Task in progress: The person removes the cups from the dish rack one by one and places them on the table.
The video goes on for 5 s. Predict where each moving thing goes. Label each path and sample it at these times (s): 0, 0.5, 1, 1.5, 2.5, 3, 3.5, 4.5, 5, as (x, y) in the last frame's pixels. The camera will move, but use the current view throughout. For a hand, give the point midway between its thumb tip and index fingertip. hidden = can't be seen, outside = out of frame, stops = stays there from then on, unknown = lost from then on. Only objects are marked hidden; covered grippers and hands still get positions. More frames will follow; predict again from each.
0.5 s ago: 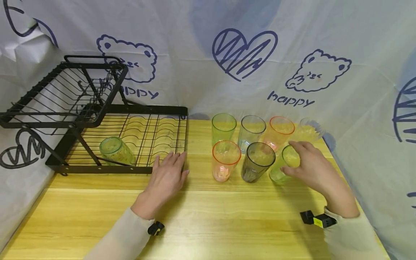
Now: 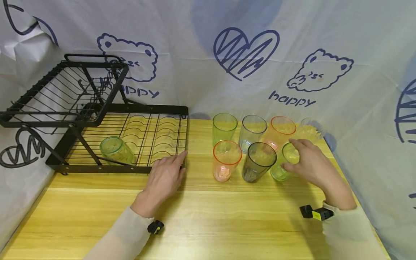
left hand: (186, 158) (185, 159) (185, 159) (185, 159) (185, 158) (185, 159) (179, 153) (131, 143) (129, 146)

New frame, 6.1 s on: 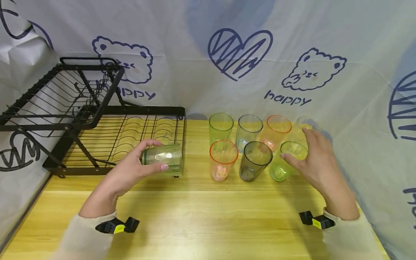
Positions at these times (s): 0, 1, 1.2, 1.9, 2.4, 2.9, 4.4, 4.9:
pale green plastic cup: (162, 157) (194, 184) (199, 186) (211, 192) (223, 193) (237, 193) (313, 170) (310, 168)
left hand: (166, 154) (192, 181) (195, 183) (209, 190) (218, 191) (207, 180) (176, 159) (176, 159)
right hand: (287, 141) (250, 161) (244, 164) (221, 180) (222, 186) (231, 185) (306, 160) (304, 159)

